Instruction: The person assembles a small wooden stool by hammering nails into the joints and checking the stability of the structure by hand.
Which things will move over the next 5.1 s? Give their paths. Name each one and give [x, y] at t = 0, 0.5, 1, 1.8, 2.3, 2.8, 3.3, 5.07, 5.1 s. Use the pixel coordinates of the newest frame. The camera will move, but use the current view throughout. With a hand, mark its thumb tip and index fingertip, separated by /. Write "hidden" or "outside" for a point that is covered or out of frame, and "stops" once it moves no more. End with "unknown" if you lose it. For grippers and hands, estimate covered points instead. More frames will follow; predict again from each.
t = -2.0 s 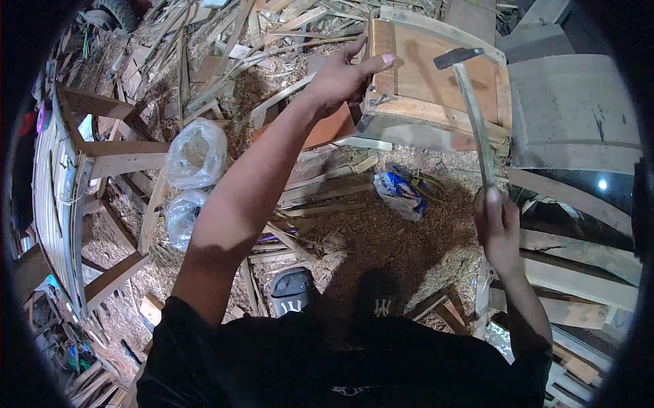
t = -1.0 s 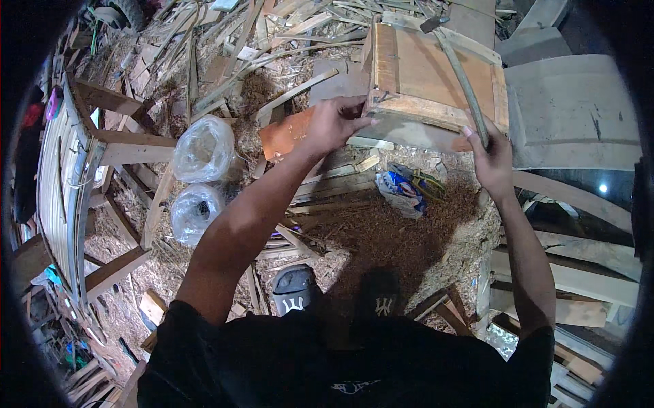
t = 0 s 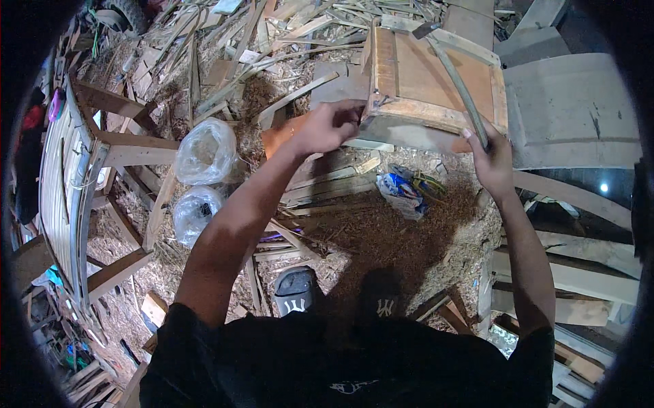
wooden-handled hammer: [461, 89] [463, 90] [460, 89] [464, 92] [439, 143] [514, 141] [443, 150] [445, 147] [466, 137]
left hand: [357, 121]/[365, 108] [386, 50]/[379, 64] [395, 53]/[377, 25] [395, 61]/[378, 21] [396, 61]/[379, 22] [397, 55]/[374, 16] stops
right hand: [467, 129]/[469, 111] [467, 131]/[470, 110] [468, 131]/[471, 112] [471, 138]/[474, 120] [474, 201]/[470, 166] [489, 207]/[491, 170] [472, 211]/[471, 178] [472, 214]/[473, 177] [485, 212]/[486, 175]

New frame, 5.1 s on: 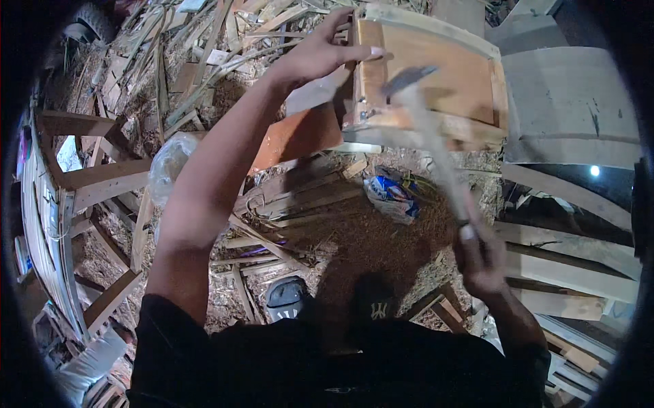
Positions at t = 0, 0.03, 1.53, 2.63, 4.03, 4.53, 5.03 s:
wooden-handled hammer: [439, 153] [464, 142] [436, 168] [476, 144] [482, 142] [484, 133] [480, 137]
left hand: [380, 46]/[359, 3] [379, 46]/[358, 3] [388, 52]/[361, 13] [364, 121]/[349, 113] [370, 119]/[366, 94] [371, 115]/[368, 91] [372, 122]/[361, 90]
right hand: [468, 229]/[471, 186] [483, 227]/[484, 184] [464, 231]/[464, 192] [488, 195]/[489, 165] [495, 192]/[495, 161] stops

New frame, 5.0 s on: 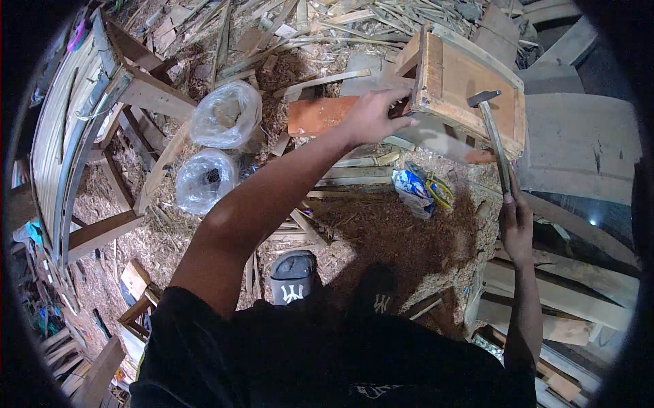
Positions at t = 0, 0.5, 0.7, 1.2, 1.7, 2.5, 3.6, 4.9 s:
small wooden stool: [466, 92] [466, 89] [468, 87] [472, 86] [472, 87] [465, 93] [467, 100] [470, 120]
wooden-handled hammer: [499, 149] [504, 145] [504, 142] [507, 141] [505, 140] [493, 154] [484, 188] [484, 202]
left hand: [414, 119]/[409, 91] [402, 104]/[421, 83] [409, 111]/[422, 86] [414, 110]/[417, 87] [416, 108]/[411, 91] [402, 116]/[398, 99] [424, 69]/[420, 76] [392, 64]/[418, 80]
right hand: [508, 192]/[510, 169] [512, 188]/[514, 166] [512, 184]/[514, 162] [513, 182]/[515, 161] [510, 184]/[513, 163] [497, 195]/[503, 170] [480, 204]/[480, 202] [536, 166]/[509, 166]

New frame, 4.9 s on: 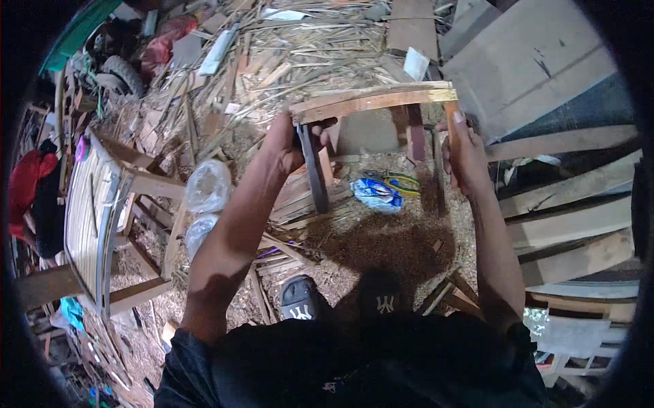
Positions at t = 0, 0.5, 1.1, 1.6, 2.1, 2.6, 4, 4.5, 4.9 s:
small wooden stool: [374, 110] [379, 115] [371, 80] [384, 88] [381, 88] [369, 74] stops
left hand: [297, 103]/[325, 103] [301, 103]/[320, 107] [297, 67]/[301, 69] [320, 71]/[322, 72] [320, 72]/[322, 74] [249, 120]/[252, 114] [233, 217]/[223, 208] [239, 222]/[228, 211] [239, 224]/[228, 213]
right hand: [459, 112]/[441, 128] [460, 123]/[447, 126] [452, 99]/[441, 100] [442, 111]/[436, 112] [442, 111]/[443, 111] [405, 125]/[405, 100] [234, 184]/[230, 182] [229, 187]/[231, 185] [218, 185]/[220, 184]

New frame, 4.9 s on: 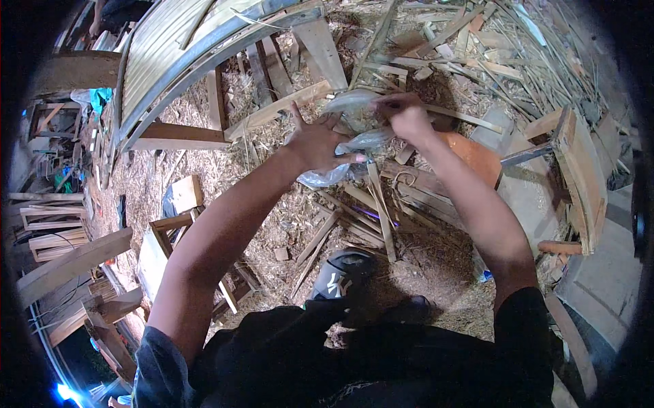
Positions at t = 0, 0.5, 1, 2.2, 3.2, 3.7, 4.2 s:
small wooden stool: [573, 175] [573, 175] [573, 175] [573, 175] [565, 182] [567, 190] [570, 188]
left hand: [361, 161]/[353, 135] [359, 160]/[351, 134] [355, 151]/[351, 130] [555, 80]/[527, 85] [563, 121]/[554, 120] [561, 126]/[546, 116] [567, 132]/[559, 128]
right hand: [371, 103]/[372, 102] [373, 100]/[376, 97] [394, 104]/[390, 99] [590, 231]/[590, 226] [556, 215]/[564, 209] [562, 226]/[568, 220] [561, 230]/[571, 219]

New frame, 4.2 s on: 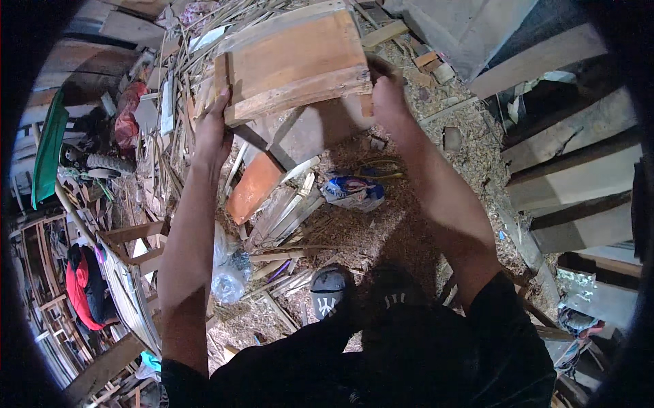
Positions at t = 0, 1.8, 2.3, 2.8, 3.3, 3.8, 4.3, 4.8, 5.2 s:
small wooden stool: [295, 69] [292, 82] [290, 84] stops
left hand: [225, 87]/[236, 84] [229, 109]/[237, 109] [229, 108]/[238, 109] [230, 108]/[239, 110] [229, 109]/[239, 110] [230, 109]/[240, 110] [231, 109]/[237, 105] [237, 118]/[257, 100] [267, 107]/[259, 100]
right hand: [368, 71]/[353, 55] [367, 77]/[368, 71] [367, 82]/[367, 77] [365, 83]/[363, 76] [366, 87]/[364, 77] [366, 89]/[362, 81] [365, 87]/[361, 81] stops

